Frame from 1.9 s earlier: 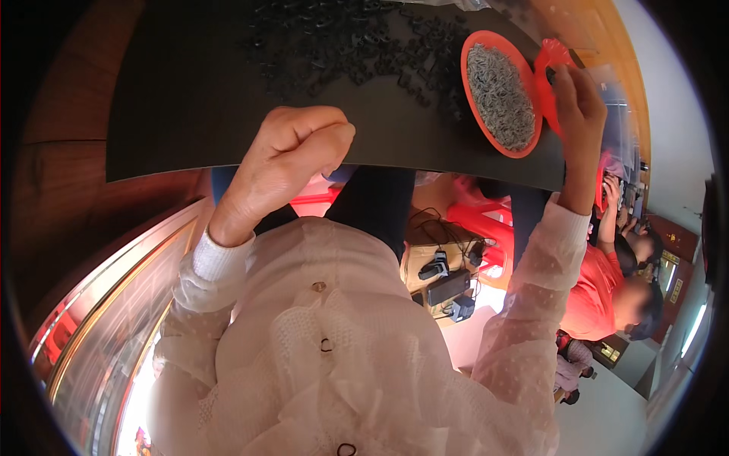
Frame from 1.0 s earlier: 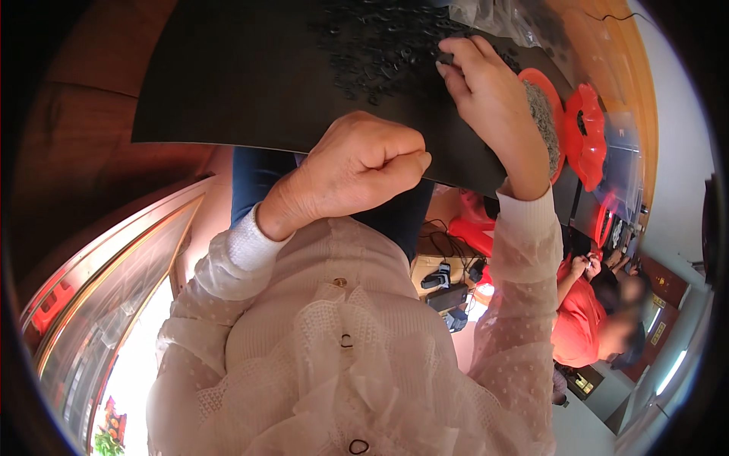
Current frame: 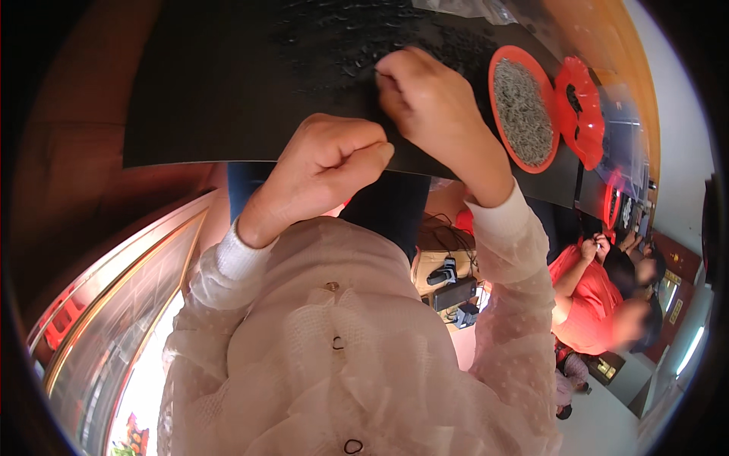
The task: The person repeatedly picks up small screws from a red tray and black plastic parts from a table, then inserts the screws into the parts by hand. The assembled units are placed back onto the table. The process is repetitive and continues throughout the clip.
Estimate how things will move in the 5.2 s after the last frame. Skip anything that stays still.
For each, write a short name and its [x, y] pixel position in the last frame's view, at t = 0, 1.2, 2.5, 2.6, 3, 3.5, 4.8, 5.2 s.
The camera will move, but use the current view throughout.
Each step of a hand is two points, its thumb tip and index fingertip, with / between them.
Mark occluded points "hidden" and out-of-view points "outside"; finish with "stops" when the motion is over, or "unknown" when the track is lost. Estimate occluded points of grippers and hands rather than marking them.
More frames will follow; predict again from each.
black plastic clip body: [379, 87] hidden [369, 133] [367, 131] [373, 136] [377, 131] [380, 120] [379, 121]
left hand: [373, 151]/[352, 164] [309, 111]/[326, 118] [364, 134]/[364, 151] [363, 136]/[362, 153] [370, 140]/[367, 157] [369, 138]/[369, 155] [375, 130]/[377, 147] [370, 132]/[379, 143]
right hand: [389, 87]/[393, 79] [371, 151]/[386, 143] [490, 118]/[493, 105] [524, 111]/[528, 98] [519, 110]/[523, 106] [516, 104]/[518, 101] [394, 106]/[394, 116] [390, 103]/[388, 113]

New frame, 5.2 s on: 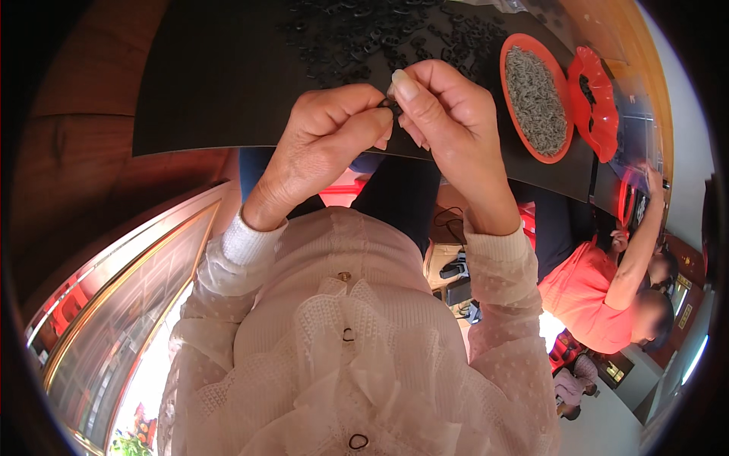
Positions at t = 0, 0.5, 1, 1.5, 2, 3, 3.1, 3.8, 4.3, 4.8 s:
small metal spring: [391, 93] [398, 84] [390, 90] [393, 89] [396, 98] [389, 103] [388, 103] [393, 104] [400, 106] [407, 99]
right hand: [397, 86]/[396, 97] [405, 78]/[401, 94] [398, 81]/[394, 95] [403, 81]/[398, 92] [400, 93]/[410, 101] [390, 97]/[406, 100] [389, 96]/[406, 100] [395, 106]/[403, 102] [401, 101]/[404, 115] [413, 27]/[410, 18]

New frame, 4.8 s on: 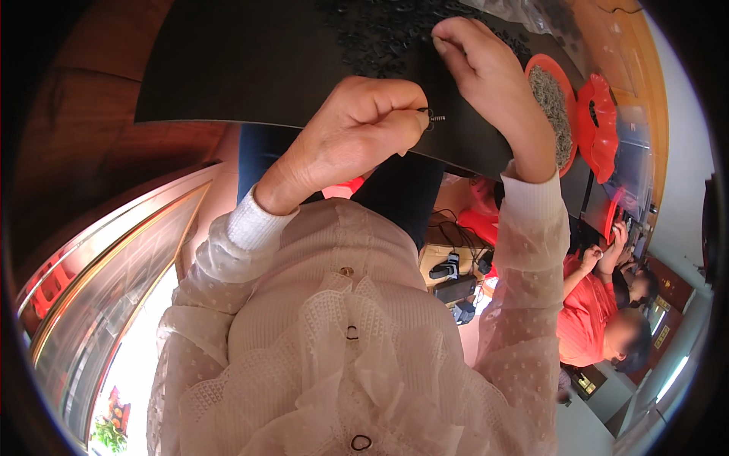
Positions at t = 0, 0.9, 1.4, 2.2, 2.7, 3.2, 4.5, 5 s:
black plastic clip body: [427, 117] [426, 126] [423, 118] [407, 124] [389, 135] [372, 129] [405, 137] [352, 134]
small metal spring: [439, 117] [437, 125] [435, 119] [418, 124] [404, 133] [386, 126] [414, 136] hidden
black plastic clip cap: hidden [427, 44] [461, 91] [412, 107] [393, 88] [400, 106] [423, 132] [367, 127]
left hand: [411, 121]/[405, 141] [413, 130]/[406, 146] [413, 120]/[414, 138] [394, 126]/[391, 146] [373, 135]/[374, 157] [354, 132]/[359, 152] [392, 136]/[388, 157] [347, 133]/[339, 158]
right hand: [445, 42]/[443, 32] [426, 48]/[444, 47] [467, 76]/[457, 93] [414, 108]/[406, 114] [401, 83]/[389, 73] [402, 97]/[394, 121] [427, 118]/[430, 145] [366, 115]/[389, 141]

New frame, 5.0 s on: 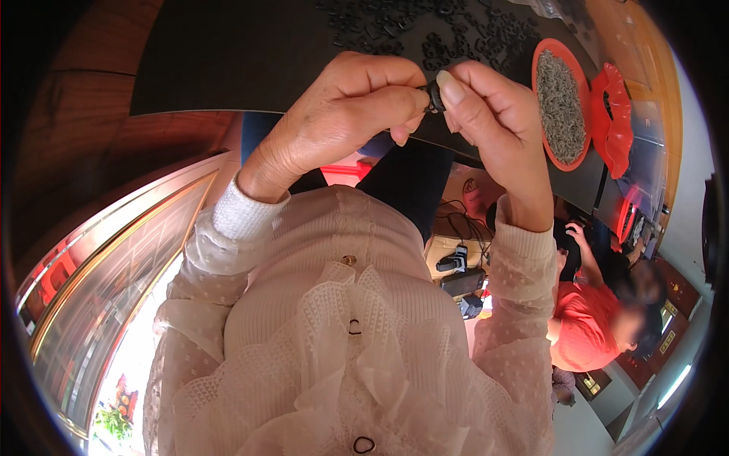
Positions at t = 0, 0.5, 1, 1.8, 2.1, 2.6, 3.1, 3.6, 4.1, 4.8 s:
black plastic clip body: [428, 99] [399, 52] hidden hidden hidden outside [479, 91] [504, 117] [516, 137] [470, 134]
black plastic clip cap: [437, 96] [411, 51] hidden hidden hidden outside [484, 93] [508, 117] [521, 135] [477, 127]
left hand: [425, 98]/[412, 122] [394, 50]/[382, 79] unknown
right hand: [441, 84]/[455, 111] [415, 33]/[428, 69] unknown

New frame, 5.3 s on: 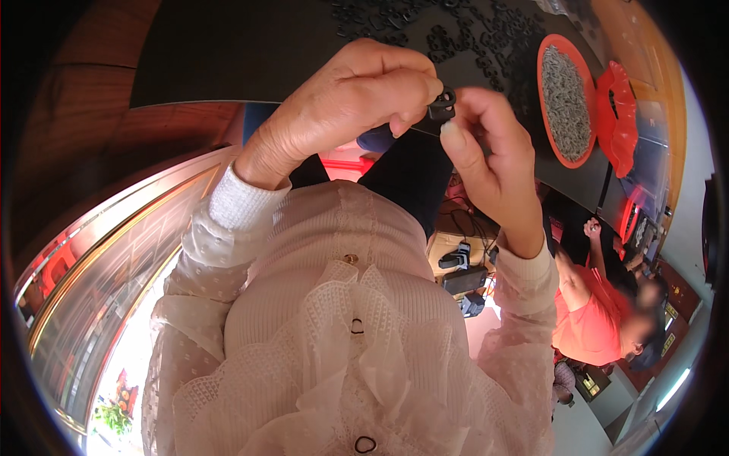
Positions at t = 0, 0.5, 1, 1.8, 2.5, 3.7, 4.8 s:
black plastic clip body: [440, 111] [486, 215] [469, 163] [468, 146] [414, 121] hidden hidden
black plastic clip cap: [445, 100] [492, 212] [474, 161] [472, 146] [420, 117] hidden hidden
left hand: [430, 89]/[425, 109] [479, 214]/[474, 213] [451, 164]/[451, 162] [452, 146]/[459, 146] [415, 100]/[400, 120] unknown
right hand: [437, 131]/[451, 105] [463, 225]/[495, 209] [438, 174]/[483, 164] [442, 160]/[485, 157] [437, 106]/[431, 133] [558, 100]/[566, 93] [517, 93]/[520, 80]

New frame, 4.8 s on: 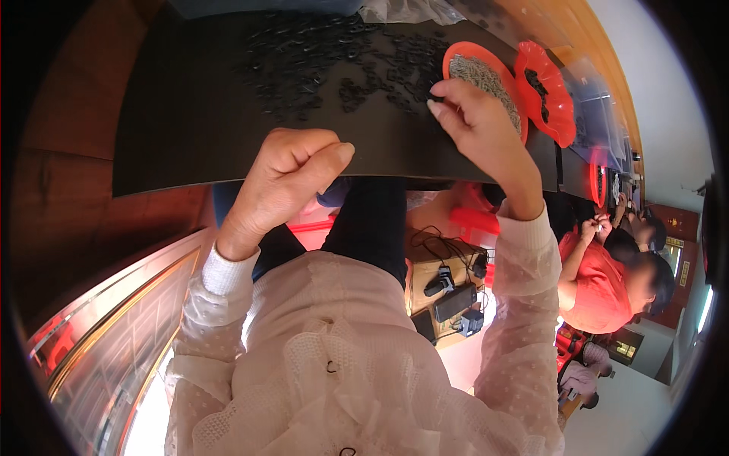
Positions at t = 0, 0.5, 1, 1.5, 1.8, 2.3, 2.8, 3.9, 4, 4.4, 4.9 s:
right hand: [440, 106]/[441, 93] [455, 122]/[474, 116] [456, 121]/[458, 120] [447, 116]/[455, 118] [456, 114]/[465, 116] [424, 135]/[449, 136] [382, 86]/[397, 78] [369, 51]/[354, 37] [369, 55]/[353, 41] [365, 65]/[350, 55] [368, 53]/[355, 42]

